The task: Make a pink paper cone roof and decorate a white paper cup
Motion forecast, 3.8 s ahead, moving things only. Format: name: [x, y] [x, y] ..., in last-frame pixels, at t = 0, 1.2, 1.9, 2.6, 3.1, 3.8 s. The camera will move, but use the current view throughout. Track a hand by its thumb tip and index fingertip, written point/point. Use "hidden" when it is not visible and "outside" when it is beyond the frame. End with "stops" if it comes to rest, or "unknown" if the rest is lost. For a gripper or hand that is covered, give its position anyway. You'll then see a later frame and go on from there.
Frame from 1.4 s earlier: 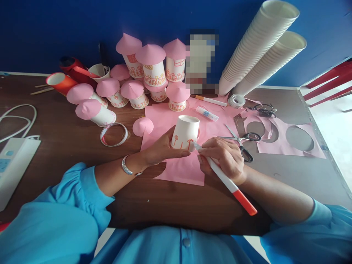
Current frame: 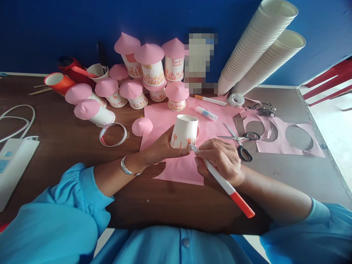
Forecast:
right hand: [198, 154]/[196, 158] [197, 161]/[197, 163] [198, 157]/[195, 158] [196, 159]/[194, 160] [195, 164]/[194, 165] [200, 154]/[197, 156]

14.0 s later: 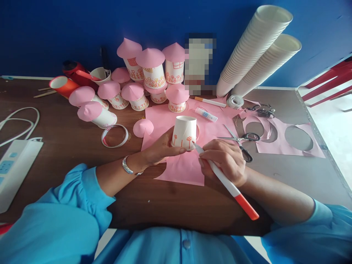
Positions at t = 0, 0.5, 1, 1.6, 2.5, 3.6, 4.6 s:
white marker with red cap: [226, 181] [217, 151] [207, 160] [210, 163] [222, 178] stops
left hand: [191, 150]/[193, 137] [184, 146]/[191, 133] [187, 157]/[192, 138] [188, 150]/[194, 136] [193, 150]/[192, 139] stops
right hand: [201, 156]/[199, 157] [196, 145]/[199, 140] [195, 150]/[191, 148] [196, 154]/[190, 144] [198, 155]/[197, 156] stops

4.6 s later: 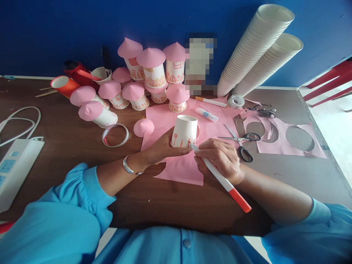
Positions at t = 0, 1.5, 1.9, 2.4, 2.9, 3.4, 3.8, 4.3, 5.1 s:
white marker with red cap: [221, 177] [221, 178] [222, 176] [222, 177] [222, 178] [222, 179] [222, 179] [222, 180] [218, 186]
right hand: [197, 154]/[196, 157] [198, 155]/[195, 156] [198, 153]/[197, 155] [198, 153]/[197, 156] [199, 152]/[198, 155] [198, 153]/[197, 156] [198, 153]/[197, 157] [198, 154]/[196, 158] [194, 167]/[193, 168]

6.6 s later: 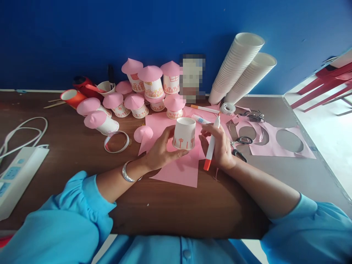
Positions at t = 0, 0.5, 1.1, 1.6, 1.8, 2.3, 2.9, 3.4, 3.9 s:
white paper cup with red flower drawings: [184, 134] [182, 139] [193, 152] [192, 136] stops
white marker with red cap: [212, 142] [207, 140] [206, 145] [207, 136] [208, 136] [204, 133] [206, 132] [200, 138] [214, 129]
left hand: [188, 152]/[182, 130] [183, 148]/[179, 126] [196, 159]/[195, 142] [187, 141]/[183, 126] [189, 145]/[183, 134] [199, 156]/[193, 159] [191, 147]/[186, 143] [192, 149]/[186, 145] [191, 149]/[184, 130]
right hand: [201, 137]/[202, 126] [202, 136]/[196, 125] [201, 140]/[195, 126] [205, 131]/[199, 119] [206, 130]/[201, 118] [199, 140]/[187, 134] [220, 123]/[215, 129] [211, 132]/[207, 134] [216, 127]/[214, 126]

